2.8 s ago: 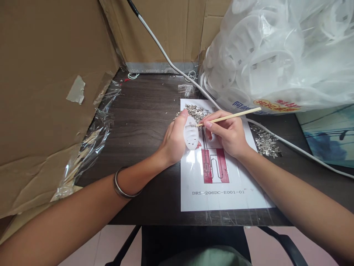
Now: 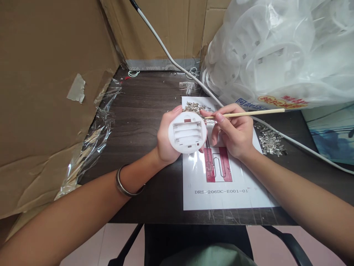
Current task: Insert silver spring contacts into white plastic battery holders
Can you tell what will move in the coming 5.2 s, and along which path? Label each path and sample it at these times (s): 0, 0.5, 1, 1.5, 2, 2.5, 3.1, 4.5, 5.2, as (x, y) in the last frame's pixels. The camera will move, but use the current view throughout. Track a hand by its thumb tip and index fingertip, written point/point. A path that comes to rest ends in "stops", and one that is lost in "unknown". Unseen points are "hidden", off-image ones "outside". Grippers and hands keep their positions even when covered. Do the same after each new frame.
round white plastic battery holder: hidden (186, 137) (186, 137) (193, 129) (198, 124) (199, 126) (196, 127) stops
wooden chopstick: (244, 114) (242, 115) (241, 114) (240, 114) (236, 108) (240, 113) (238, 110) (237, 112) (236, 114)
right hand: (215, 114)/(218, 120) (211, 115)/(215, 120) (210, 116)/(214, 121) (211, 113)/(214, 119) (209, 112)/(212, 117) (212, 113)/(215, 120) (210, 113)/(213, 119) (207, 120)/(211, 121) (204, 119)/(201, 124)

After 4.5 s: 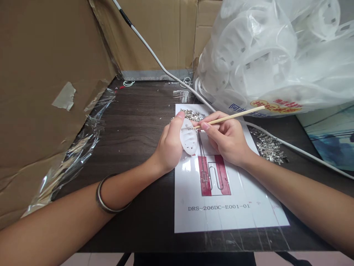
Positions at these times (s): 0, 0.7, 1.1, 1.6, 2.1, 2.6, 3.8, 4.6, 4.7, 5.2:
right hand: (198, 126)/(204, 128) (196, 126)/(193, 132) (198, 125)/(196, 132) (198, 127)/(204, 128) (199, 128)/(205, 130) (198, 131)/(200, 132) (199, 123)/(205, 126) (197, 126)/(207, 123) (199, 124)/(210, 127) (200, 121)/(211, 129)

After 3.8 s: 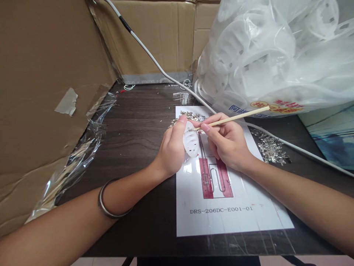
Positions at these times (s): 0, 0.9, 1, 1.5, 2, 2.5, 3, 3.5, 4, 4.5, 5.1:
left hand: (183, 115)/(203, 130) (183, 114)/(200, 135) (183, 114)/(202, 133) (183, 113)/(203, 132) (183, 115)/(197, 135) (183, 114)/(196, 136) (182, 115)/(193, 137) (183, 114)/(192, 140) (183, 116)/(193, 138) (177, 113)/(201, 128) (178, 113)/(201, 131)
right hand: (199, 125)/(205, 128) (197, 127)/(207, 124) (198, 126)/(209, 128) (200, 123)/(211, 130) (194, 128)/(206, 131) (198, 125)/(208, 131) (194, 128)/(205, 131) (192, 130)/(204, 132) (192, 131)/(203, 133) (199, 123)/(209, 130) (198, 124)/(207, 130)

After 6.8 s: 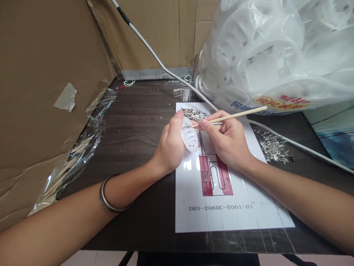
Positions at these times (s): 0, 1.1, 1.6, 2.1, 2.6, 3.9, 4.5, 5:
wooden chopstick: (230, 117) (233, 116) (234, 118) (236, 117) (237, 117) (234, 118) stops

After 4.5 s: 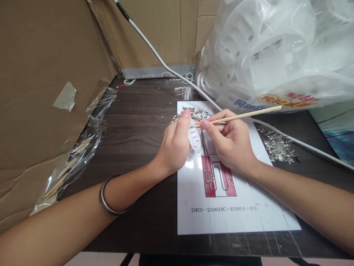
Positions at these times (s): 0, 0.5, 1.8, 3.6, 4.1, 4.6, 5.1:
round white plastic battery holder: (194, 136) (194, 136) (194, 136) hidden (194, 140) (195, 142) (196, 144)
wooden chopstick: (239, 117) (237, 116) (236, 115) (237, 116) (231, 134) stops
right hand: (200, 120)/(210, 127) (200, 120)/(210, 127) (198, 118)/(209, 126) (198, 122)/(206, 129) (197, 125)/(195, 127) (194, 138)/(194, 135) (196, 139)/(195, 136)

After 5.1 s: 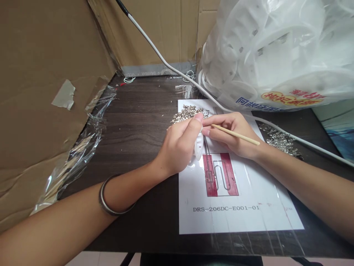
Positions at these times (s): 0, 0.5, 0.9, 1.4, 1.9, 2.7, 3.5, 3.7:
wooden chopstick: (235, 134) (235, 134) (234, 132) (233, 124) (232, 123) hidden hidden (290, 123)

